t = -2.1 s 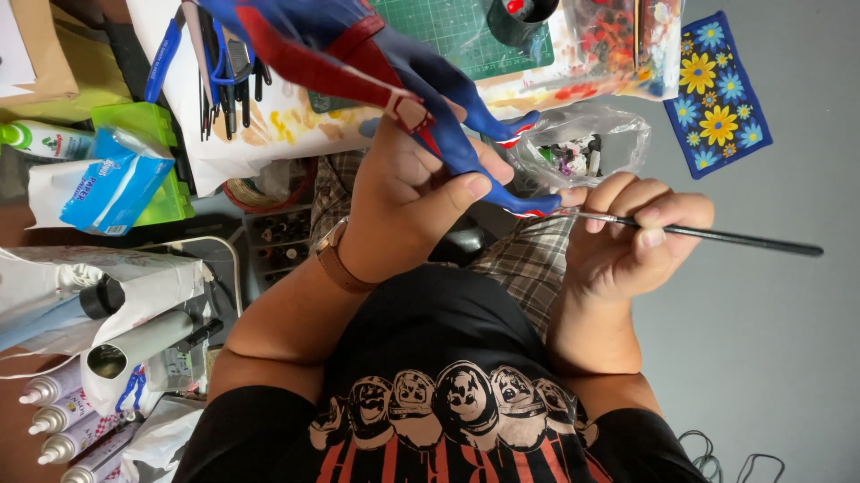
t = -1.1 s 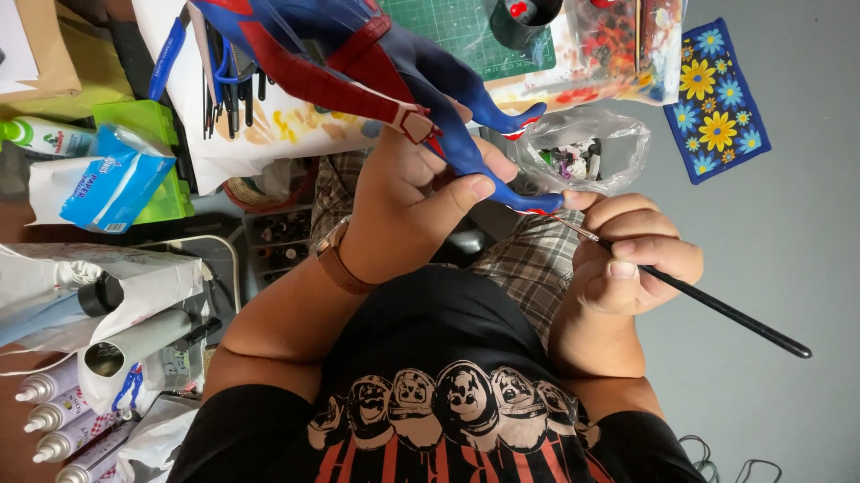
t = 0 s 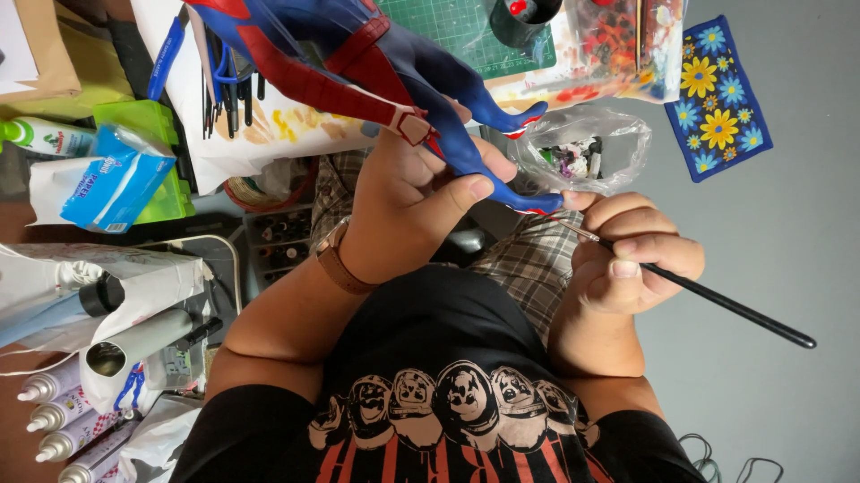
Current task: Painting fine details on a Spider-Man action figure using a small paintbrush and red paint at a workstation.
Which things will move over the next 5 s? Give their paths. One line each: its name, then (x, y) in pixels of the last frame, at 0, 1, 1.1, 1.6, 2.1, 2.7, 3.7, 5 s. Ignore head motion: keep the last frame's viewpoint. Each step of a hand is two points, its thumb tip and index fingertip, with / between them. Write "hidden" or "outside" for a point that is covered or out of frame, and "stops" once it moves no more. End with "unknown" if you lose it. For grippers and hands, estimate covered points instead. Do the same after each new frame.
small black-handled paintbrush: (685, 283) (689, 279) (689, 278) (693, 272) (696, 262) (689, 277) (688, 275) (696, 247)
right hand: (618, 258)/(628, 252) (625, 254)/(637, 248) (627, 253)/(638, 247) (638, 248)/(641, 245) (645, 242)/(649, 239) (625, 255)/(634, 249) (631, 253)/(638, 247) (653, 240)/(653, 232)

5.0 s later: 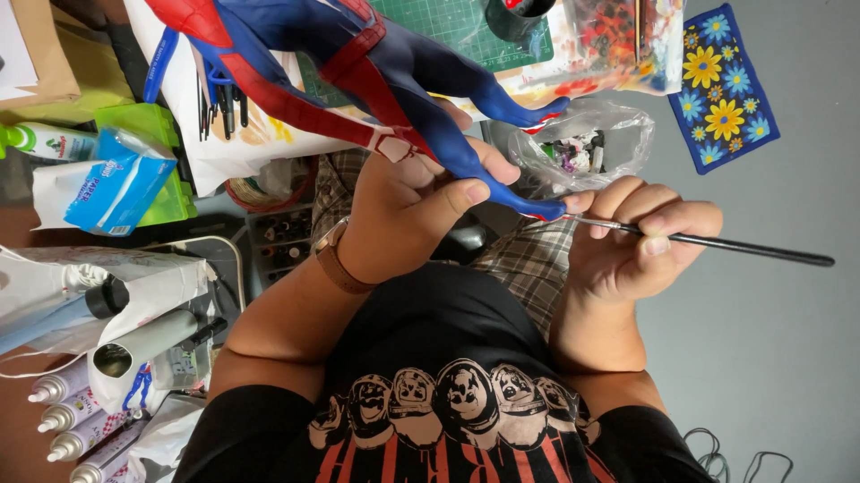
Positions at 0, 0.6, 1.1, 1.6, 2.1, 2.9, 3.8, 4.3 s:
Spider-Man action figure: (376, 56) (329, 73) (340, 84) (396, 21) (398, 20) (502, 52) stops
small black-handled paintbrush: (696, 240) (682, 240) (679, 235) (662, 225) (629, 258) (601, 227) stops
left hand: (480, 184)/(504, 173) (466, 172)/(491, 155) (466, 182)/(491, 163) (447, 162)/(459, 189) (418, 166)/(420, 151) (473, 154)/(464, 170) (481, 157)/(469, 173) (478, 155)/(470, 170)
right hand: (652, 233)/(652, 225) (653, 235)/(654, 223) (655, 226)/(647, 216) (625, 231)/(628, 214) (582, 271)/(571, 253) (532, 262)/(522, 246) (514, 274)/(508, 259) (511, 270)/(502, 260)

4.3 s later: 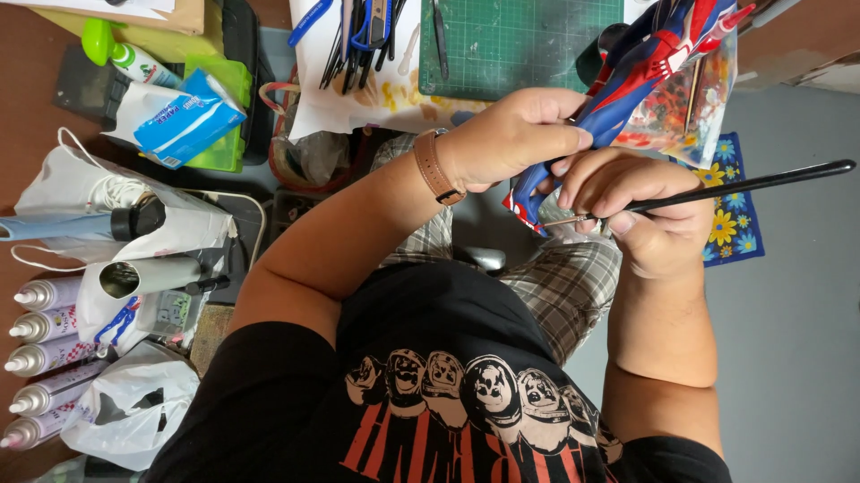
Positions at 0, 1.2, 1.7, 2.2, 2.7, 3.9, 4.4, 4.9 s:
Spider-Man action figure: (642, 60) (643, 61) (642, 63) (658, 66) (658, 70) stops
small black-handled paintbrush: (699, 195) (699, 191) (701, 189) (706, 177) stops
left hand: (589, 142)/(579, 152) (589, 141)/(576, 152) (590, 141)/(580, 151) (589, 127)/(587, 143) (587, 126)/(617, 128) (590, 127)/(576, 147) (588, 128)/(586, 145) (587, 129)/(604, 138)
right hand: (613, 221)/(599, 218) (615, 219)/(599, 217) (617, 218)/(599, 217) (635, 201)/(621, 194) (627, 202)/(612, 198) (619, 202)/(606, 200) (618, 202)/(604, 200) (626, 200)/(610, 199)

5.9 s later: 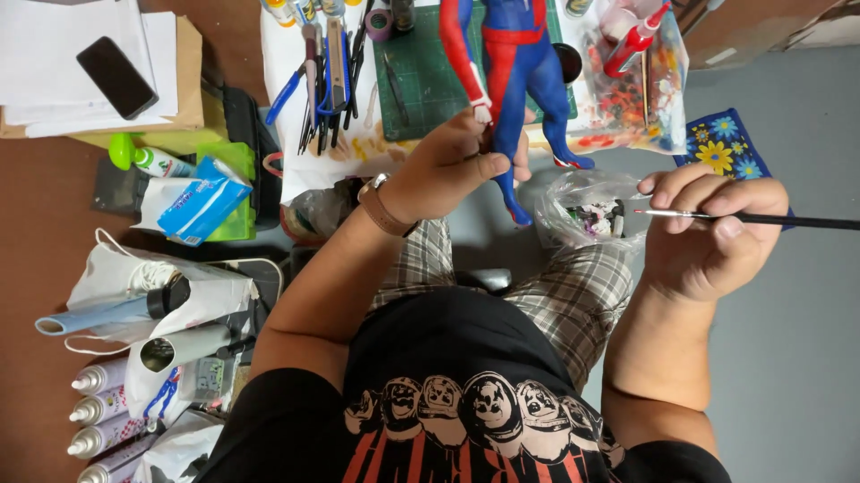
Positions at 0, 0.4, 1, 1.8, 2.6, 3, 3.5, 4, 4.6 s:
Spider-Man action figure: (515, 54) (500, 67) (533, 97) (462, 78) (370, 103) (379, 97) (382, 100) (383, 116) (381, 124)
small black-handled paintbrush: (752, 219) (752, 229) (641, 171) (769, 214) (653, 240) (680, 241) (694, 250) (679, 245) (680, 246)
left hand: (508, 158)/(524, 183) (509, 144)/(525, 151) (529, 168)/(540, 145) (515, 130)/(532, 121) (473, 144)/(497, 126) (477, 125)/(508, 103) (470, 147)/(485, 114) (479, 157)/(494, 130) (481, 162)/(497, 130)
right hand: (717, 220)/(715, 212) (703, 220)/(704, 210) (586, 160)/(616, 134) (744, 169)/(757, 152) (613, 223)/(628, 209) (635, 226)/(635, 214) (634, 224)/(651, 218) (627, 226)/(640, 221) (626, 222)/(638, 218)

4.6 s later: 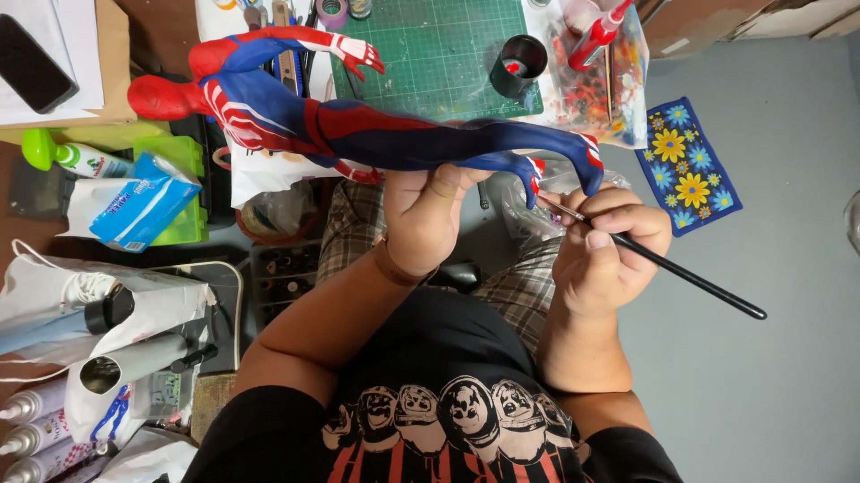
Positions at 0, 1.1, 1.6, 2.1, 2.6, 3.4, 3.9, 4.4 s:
Spider-Man action figure: (339, 130) (337, 130) (339, 128) (338, 128) (338, 126) (339, 124) (298, 111) (310, 55)
small black-handled paintbrush: (650, 255) (656, 246) (652, 244) (650, 243) (654, 246) (649, 239) (663, 143) (585, 46)
left hand: (449, 169)/(464, 137) (452, 167)/(456, 134) (450, 165)/(472, 140) (452, 165)/(476, 144) (451, 163)/(477, 144) (450, 164)/(473, 147) (404, 140)/(382, 106) (414, 70)/(392, 55)
right hand: (597, 230)/(609, 227) (597, 227)/(614, 222) (596, 224)/(610, 220) (594, 224)/(608, 220) (591, 227)/(606, 223) (591, 224)/(604, 221) (622, 126)/(629, 121) (560, 44)/(560, 36)

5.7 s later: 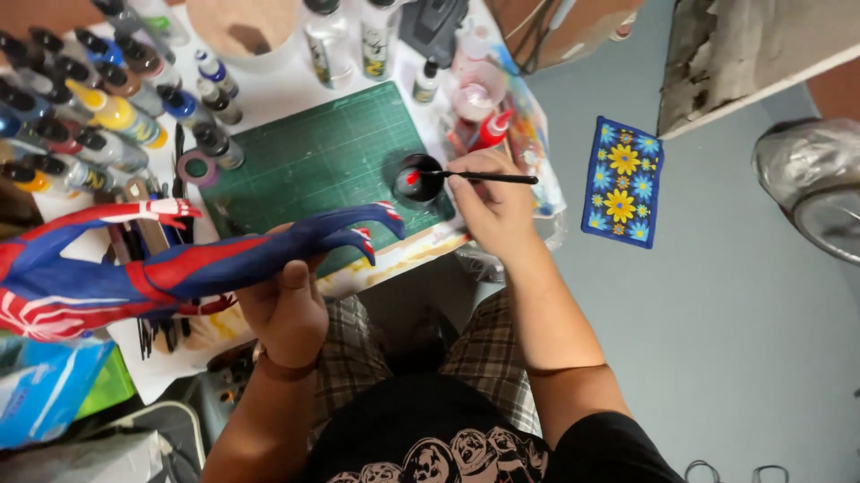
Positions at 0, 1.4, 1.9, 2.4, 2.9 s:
Spider-Man action figure: (168, 275) (346, 300) (286, 358) (199, 359) (150, 447)
small black-handled paintbrush: (478, 176) (834, 457) (804, 452) (559, 394) (554, 426)
left hand: (301, 262)/(263, 244) (404, 315)/(361, 267) (410, 350)/(417, 306) (343, 352)/(335, 340) (310, 403)/(292, 389)
right hand: (454, 174)/(450, 167) (820, 451)/(819, 435) (796, 453)/(792, 440) (520, 391)/(524, 373) (501, 416)/(507, 400)

